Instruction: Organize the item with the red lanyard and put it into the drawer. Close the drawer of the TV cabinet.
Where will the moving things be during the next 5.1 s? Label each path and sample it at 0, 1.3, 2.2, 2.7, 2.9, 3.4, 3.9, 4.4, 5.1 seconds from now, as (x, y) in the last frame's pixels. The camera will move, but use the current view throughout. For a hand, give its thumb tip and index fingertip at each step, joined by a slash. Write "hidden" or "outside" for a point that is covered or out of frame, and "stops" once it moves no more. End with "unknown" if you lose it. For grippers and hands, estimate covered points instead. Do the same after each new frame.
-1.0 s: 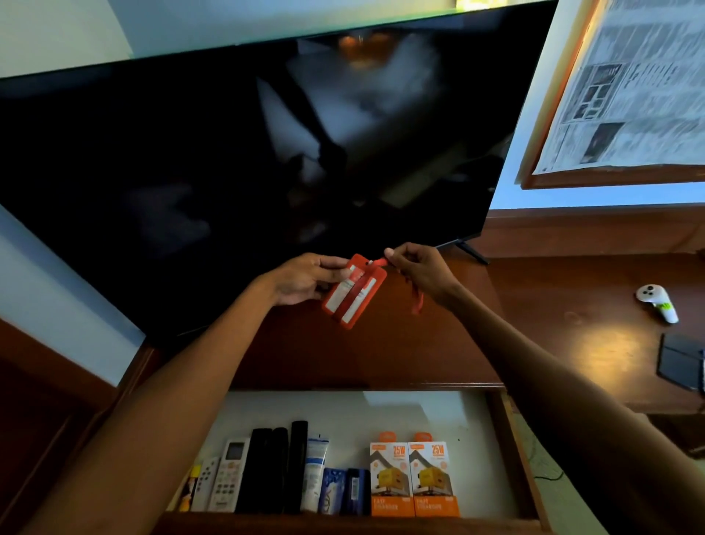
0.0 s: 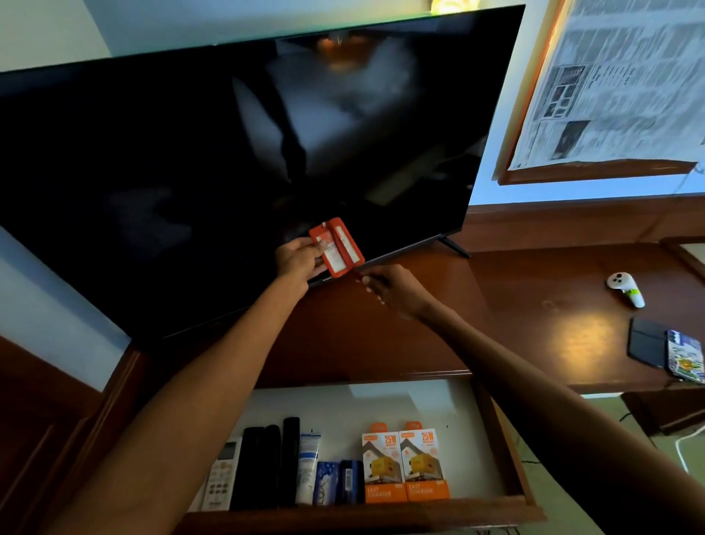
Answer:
red ID badge holder with lanyard: (337, 247) (343, 249) (343, 254) (343, 263) (351, 287) (358, 408) (320, 425) (331, 424) (325, 427)
left hand: (326, 244)/(321, 241) (335, 242)/(332, 237) (331, 248)/(330, 242) (332, 259)/(328, 253) (340, 284)/(333, 276) (331, 410)/(328, 404) (282, 456)/(281, 449) (288, 462)/(285, 455) outside/(311, 488)
right hand: (368, 280)/(360, 281) (359, 254)/(357, 250) (355, 269)/(353, 261) (359, 273)/(370, 256) (366, 300)/(368, 294) (373, 416)/(372, 405) (334, 425)/(335, 417) (346, 424)/(351, 413) outside/(375, 493)

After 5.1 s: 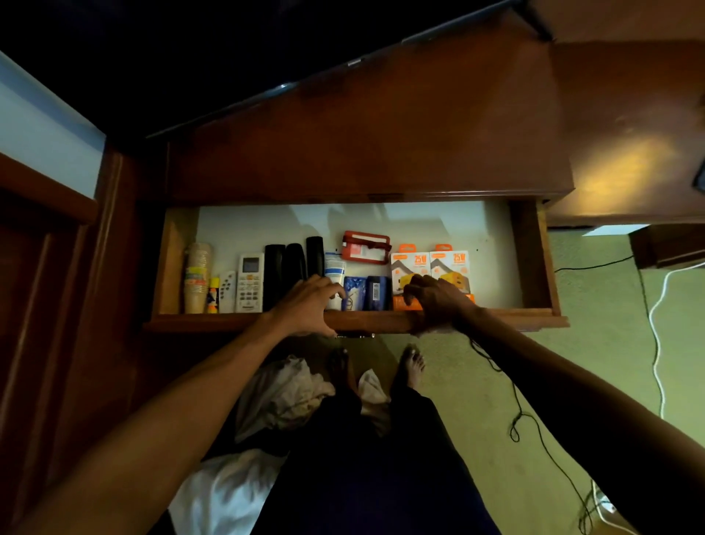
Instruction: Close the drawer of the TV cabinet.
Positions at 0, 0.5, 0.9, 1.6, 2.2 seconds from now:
wooden drawer with white bottom: (357, 274) (356, 262) (356, 236) (354, 215) (354, 211)
left hand: (338, 337)/(345, 297) (342, 321)/(341, 249) (341, 270)/(321, 200) (335, 218)/(324, 173) (333, 207)/(325, 173)
right hand: (416, 335)/(408, 303) (408, 319)/(401, 255) (406, 273)/(425, 200) (406, 215)/(417, 167) (406, 202)/(415, 170)

